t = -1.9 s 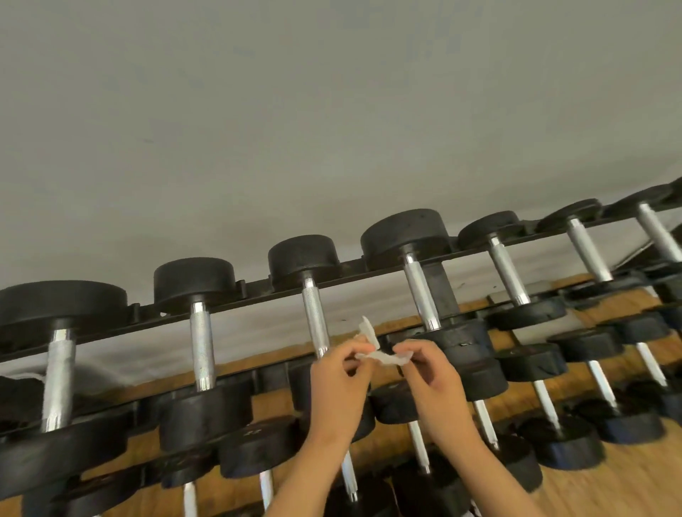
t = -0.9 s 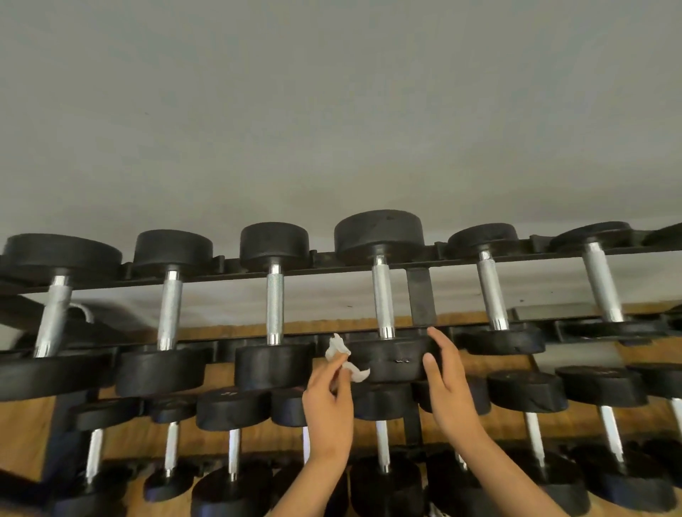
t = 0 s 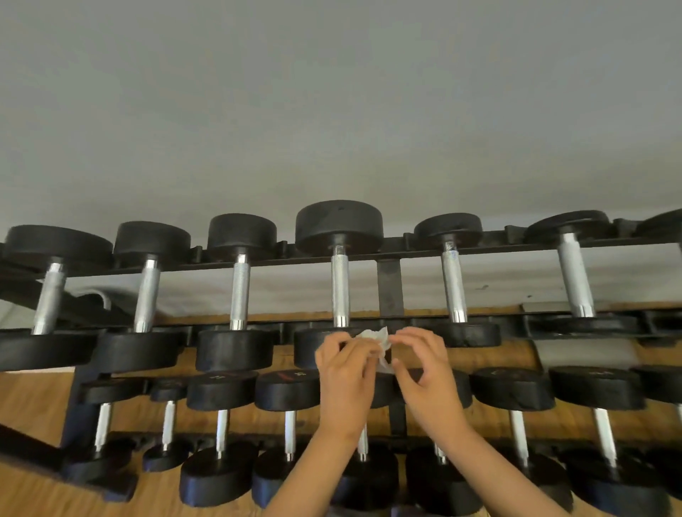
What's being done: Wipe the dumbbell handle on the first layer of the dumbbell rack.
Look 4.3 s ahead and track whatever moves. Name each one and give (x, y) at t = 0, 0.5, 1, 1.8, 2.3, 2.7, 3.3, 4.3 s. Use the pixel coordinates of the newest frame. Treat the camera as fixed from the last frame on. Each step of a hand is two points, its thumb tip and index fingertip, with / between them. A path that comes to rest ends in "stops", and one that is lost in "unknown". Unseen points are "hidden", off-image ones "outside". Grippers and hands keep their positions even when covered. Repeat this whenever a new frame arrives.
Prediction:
white wet wipe: (376, 343) (343, 352) (380, 345) (367, 316) (345, 261) (352, 250) (348, 253) (352, 262)
left hand: (378, 355)/(380, 348) (310, 348)/(321, 336) (329, 310)/(340, 315) (317, 307)/(325, 315) (319, 315)/(326, 318) stops
right hand: (391, 362)/(387, 339) (345, 359)/(346, 341) (387, 350)/(382, 342) (360, 315)/(364, 311) (350, 253)/(344, 261) (353, 246)/(346, 265) (350, 254)/(344, 263) (351, 258)/(349, 259)

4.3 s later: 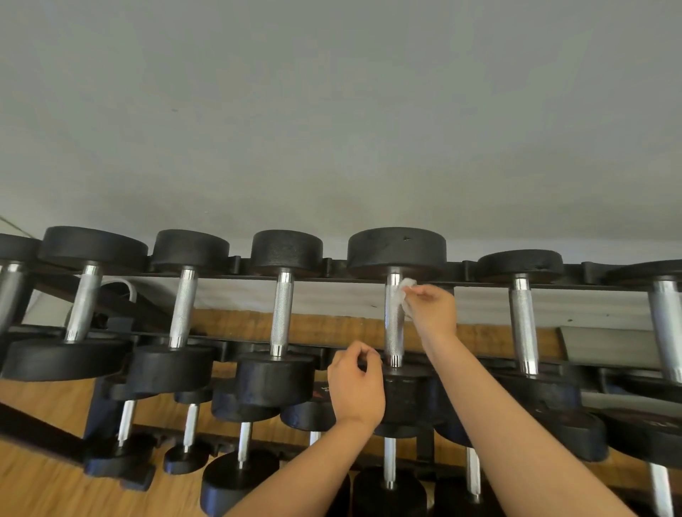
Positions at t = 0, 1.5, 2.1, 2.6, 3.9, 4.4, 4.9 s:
white wet wipe: (406, 294) (412, 304) (406, 323) (405, 324) (402, 336) (405, 347) (408, 350)
right hand: (405, 289)/(404, 290) (414, 307)/(408, 299) (413, 324)/(404, 323) (415, 327)/(407, 334) (406, 336)/(405, 332) (403, 342)/(408, 340) (413, 345)/(402, 347)

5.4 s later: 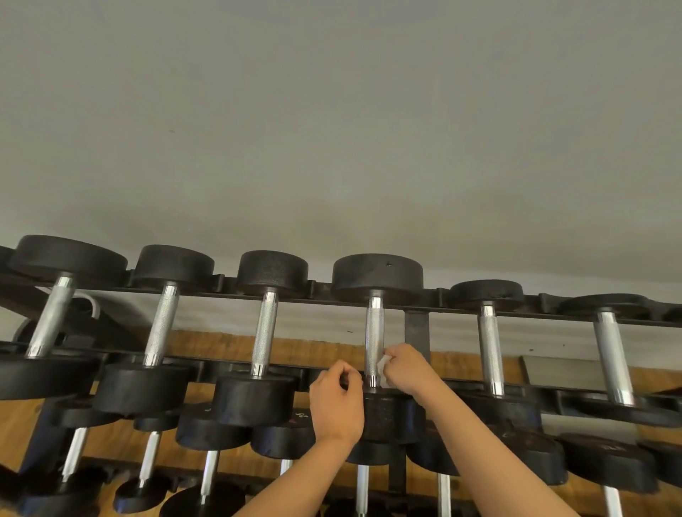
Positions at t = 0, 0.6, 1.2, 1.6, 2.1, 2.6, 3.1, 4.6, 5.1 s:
white wet wipe: (384, 369) (382, 378) (373, 366) (373, 359) (382, 375) (370, 344) (374, 333) (376, 355) (364, 374)
left hand: (353, 372)/(361, 382) (353, 372)/(362, 383) (352, 370)/(362, 382) (353, 371)/(362, 381) (352, 372)/(360, 382) (353, 372)/(362, 383) (352, 372)/(360, 381) (351, 372)/(360, 383) (353, 378)/(351, 365)
right hand: (391, 367)/(381, 370) (382, 372)/(381, 370) (371, 361)/(380, 359) (369, 353)/(379, 352) (375, 365)/(384, 362) (372, 337)/(380, 342) (374, 328)/(379, 326) (373, 350)/(384, 351) (367, 376)/(373, 366)

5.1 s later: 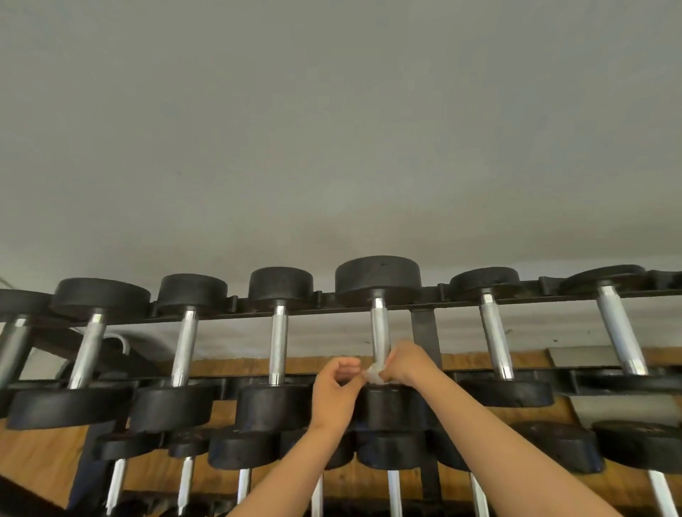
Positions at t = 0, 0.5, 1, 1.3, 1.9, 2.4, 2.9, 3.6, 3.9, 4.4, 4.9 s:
white wet wipe: (375, 373) (388, 363) (384, 367) (380, 373) (367, 365) (381, 375) (377, 366) (380, 370) (378, 371) (375, 356) (375, 343)
left hand: (363, 375)/(360, 363) (389, 369)/(376, 371) (368, 369)/(378, 373) (393, 363)/(380, 368) (370, 369)/(366, 355) (379, 377)/(374, 367) (376, 367)/(374, 363) (377, 372)/(376, 367) (377, 371)/(376, 365) (375, 360)/(372, 354) (377, 342)/(375, 335)
right hand: (378, 374)/(384, 364) (408, 356)/(398, 356) (406, 356)/(395, 357) (401, 362)/(387, 372) (406, 356)/(399, 355) (405, 356)/(398, 362) stops

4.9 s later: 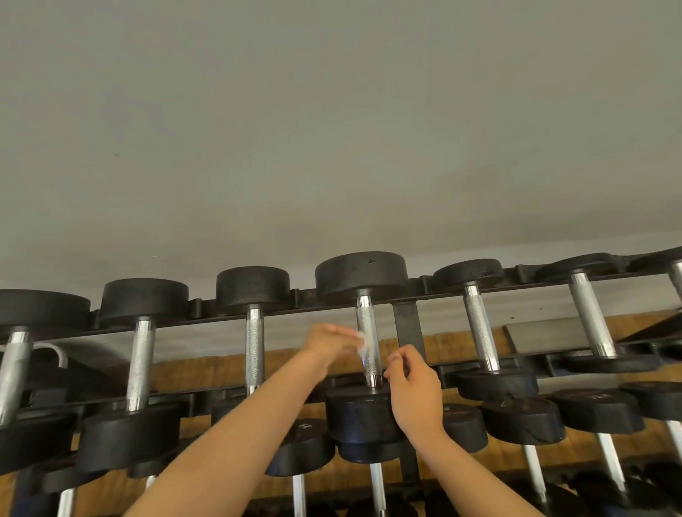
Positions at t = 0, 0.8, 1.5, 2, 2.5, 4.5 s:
white wet wipe: (362, 344) (361, 335) (358, 309) (357, 315) (366, 331) (349, 270)
left hand: (363, 344)/(361, 336) (364, 336)/(363, 328) (360, 310)/(359, 302) (359, 312)/(360, 306) (369, 332)/(363, 330) (351, 276)/(352, 254)
right hand: (395, 357)/(388, 368) (394, 358)/(387, 370) (396, 357)/(388, 371) (396, 357)/(387, 369) (395, 357)/(388, 370) (409, 396)/(401, 376)

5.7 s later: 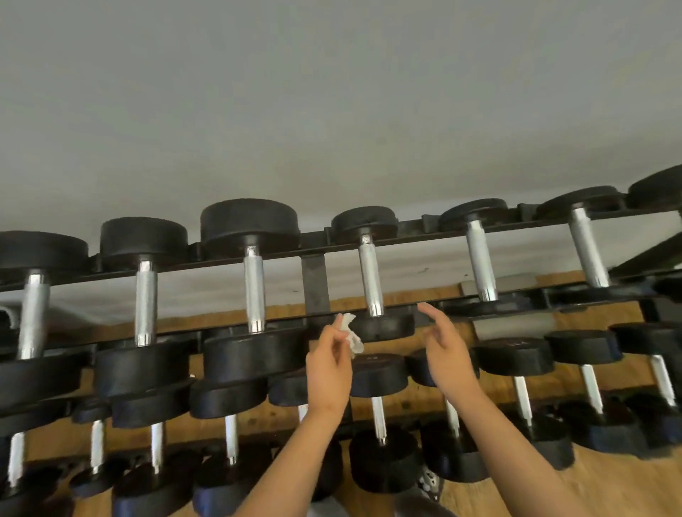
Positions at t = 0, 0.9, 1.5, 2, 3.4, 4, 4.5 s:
white wet wipe: (351, 334) (386, 321) (388, 324) (363, 295) (384, 212) (337, 240) (391, 254)
left hand: (346, 343)/(350, 339) (407, 346)/(404, 333) (380, 340)/(378, 322) (354, 311)/(356, 297) (381, 207)/(380, 205) (339, 246)/(338, 245) (383, 258)/(385, 248)
right hand: (425, 333)/(417, 305) (414, 335)/(404, 306) (417, 337)/(404, 307) (410, 313)/(402, 303) (387, 298)/(380, 295) (382, 300)/(380, 296) (396, 302)/(398, 286)

